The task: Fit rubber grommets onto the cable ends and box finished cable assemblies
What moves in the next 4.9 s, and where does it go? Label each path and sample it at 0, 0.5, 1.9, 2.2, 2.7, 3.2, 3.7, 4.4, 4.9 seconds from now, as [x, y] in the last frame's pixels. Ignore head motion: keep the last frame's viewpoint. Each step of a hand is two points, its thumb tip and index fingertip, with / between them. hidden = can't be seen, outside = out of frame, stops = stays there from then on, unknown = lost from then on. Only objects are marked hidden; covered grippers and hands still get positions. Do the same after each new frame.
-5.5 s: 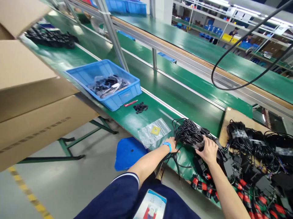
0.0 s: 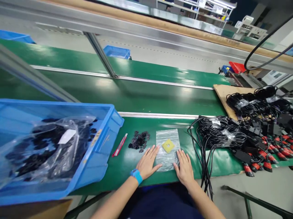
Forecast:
taped bundle of black cables: [212, 124] [212, 124] [211, 128] [213, 131] [209, 133] [209, 128] [208, 127] [203, 131] [205, 126]
left hand: [161, 165]/[160, 148] [161, 165]/[159, 147] [196, 135]/[197, 134] [191, 144]/[187, 141] [179, 157]/[179, 163] [179, 161]/[176, 168] [176, 157]/[172, 168] [179, 149]/[177, 158] [176, 115]/[176, 125]
right hand: [177, 163]/[177, 152] [185, 148]/[188, 139] [211, 149]/[204, 141] [205, 156]/[200, 150] [208, 147]/[207, 144] [202, 135]/[201, 134] [201, 152]/[195, 149] [196, 143]/[193, 137] [201, 135]/[202, 137]

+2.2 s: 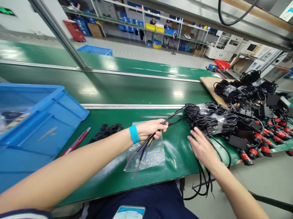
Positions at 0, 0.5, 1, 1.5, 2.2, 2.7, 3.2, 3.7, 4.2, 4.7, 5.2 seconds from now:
taped bundle of black cables: [199, 111] [195, 114] [195, 110] [194, 109] [185, 107] [190, 108] [189, 107] [189, 110] [184, 108] [179, 105] [183, 105]
taped bundle of black cables: [216, 123] [216, 123] [216, 123] [216, 123] [216, 123] [216, 123] [216, 123] [216, 123] [216, 123] [222, 125] [223, 125]
left hand: [171, 128]/[167, 126] [157, 148]/[157, 156] [154, 150]/[151, 162] [150, 147]/[147, 163] [150, 132]/[147, 144] [142, 84]/[139, 92] [141, 86]/[137, 96] [143, 90]/[141, 100] [139, 98]/[136, 105] [132, 93]/[131, 99] [138, 90]/[135, 95]
right hand: [193, 144]/[186, 138] [193, 129]/[192, 127] [188, 119]/[187, 119] [187, 140]/[180, 138] [180, 128]/[176, 122] [188, 122]/[189, 125] [189, 122]/[189, 122] [190, 89]/[194, 98] [154, 118]/[159, 120] [198, 127]/[198, 119] [191, 127]/[192, 121]

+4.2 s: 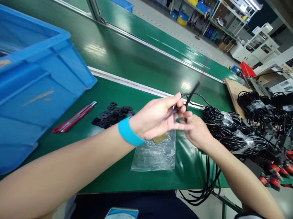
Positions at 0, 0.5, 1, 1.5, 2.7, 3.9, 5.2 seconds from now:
taped bundle of black cables: [221, 119] [223, 114] [234, 117] [228, 122] [212, 118] [212, 118] [208, 117]
taped bundle of black cables: [240, 142] [243, 145] [247, 143] [214, 143] stops
black rubber grommet: hidden hidden hidden hidden hidden [144, 139] [149, 145]
left hand: [181, 93]/[181, 104] [170, 80]/[171, 90] [183, 80]/[183, 89] [146, 81]/[150, 85] [126, 129]/[119, 126] [144, 141]/[146, 138] [150, 146]/[151, 141]
right hand: [181, 119]/[183, 121] [222, 142]/[224, 133] [216, 140]/[220, 134] [187, 131]/[186, 131] [174, 148]/[168, 140] [172, 149]/[170, 144] [173, 154]/[174, 149]

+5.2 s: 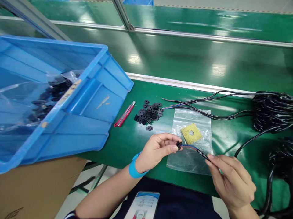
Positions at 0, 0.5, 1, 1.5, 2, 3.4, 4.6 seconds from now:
taped bundle of black cables: [275, 113] [279, 113] [284, 113] [280, 111] [281, 112] [280, 114] [283, 113]
black rubber grommet: [179, 145] [183, 152] [190, 160] [194, 160] [189, 162] [183, 161] [183, 161]
black rubber grommet: hidden hidden hidden hidden hidden [165, 131] [179, 128]
left hand: [180, 148]/[181, 142] [187, 158]/[188, 150] [194, 165]/[198, 159] [197, 163]/[201, 158] [182, 189]/[186, 133] [169, 134]/[169, 134] [177, 133]/[180, 124]
right hand: [209, 159]/[210, 156] [202, 162]/[198, 159] [202, 163]/[198, 161] [199, 160]/[195, 164] [194, 164]/[193, 161] [208, 149]/[202, 145] [213, 151]/[215, 147]

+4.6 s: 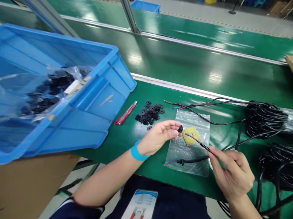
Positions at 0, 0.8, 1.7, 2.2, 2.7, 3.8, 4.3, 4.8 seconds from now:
taped bundle of black cables: [270, 120] [271, 119] [274, 120] [272, 119] [279, 122] [275, 122] [276, 122] [280, 123]
black rubber grommet: [180, 129] [182, 137] [192, 158] [192, 161] [191, 157] [193, 170] stops
left hand: [180, 133]/[182, 126] [186, 144]/[185, 135] [199, 162]/[201, 153] [200, 164]/[204, 157] [197, 165]/[204, 153] [164, 117]/[163, 117] [162, 121]/[166, 121] [159, 120]/[165, 121]
right hand: [211, 152]/[214, 147] [209, 155]/[210, 150] [203, 159]/[198, 156] [200, 159]/[197, 161] [198, 157]/[196, 157] [193, 113]/[191, 109] [210, 157]/[200, 150] [212, 155]/[204, 147]

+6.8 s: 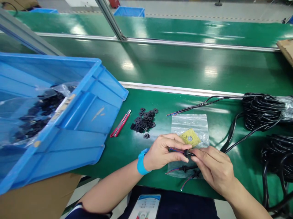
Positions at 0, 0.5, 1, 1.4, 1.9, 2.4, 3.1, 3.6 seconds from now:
taped bundle of black cables: [268, 111] [268, 112] [267, 113] [267, 113] [276, 117] [262, 116] [273, 114] [285, 117]
black rubber grommet: [186, 153] [187, 157] [188, 154] [188, 162] [193, 161] [185, 169] stops
left hand: [189, 162]/[192, 147] [190, 163]/[195, 152] [191, 163]/[192, 149] [190, 170]/[194, 160] [156, 147]/[164, 120] [118, 121]/[129, 114] [153, 127]/[153, 126] [163, 133]/[161, 134]
right hand: [195, 157]/[191, 152] [189, 158]/[192, 167] [194, 156]/[191, 152] [191, 166]/[192, 172] [198, 166]/[194, 164] [203, 183]/[195, 171] [187, 111]/[187, 111] [188, 112]/[187, 111]

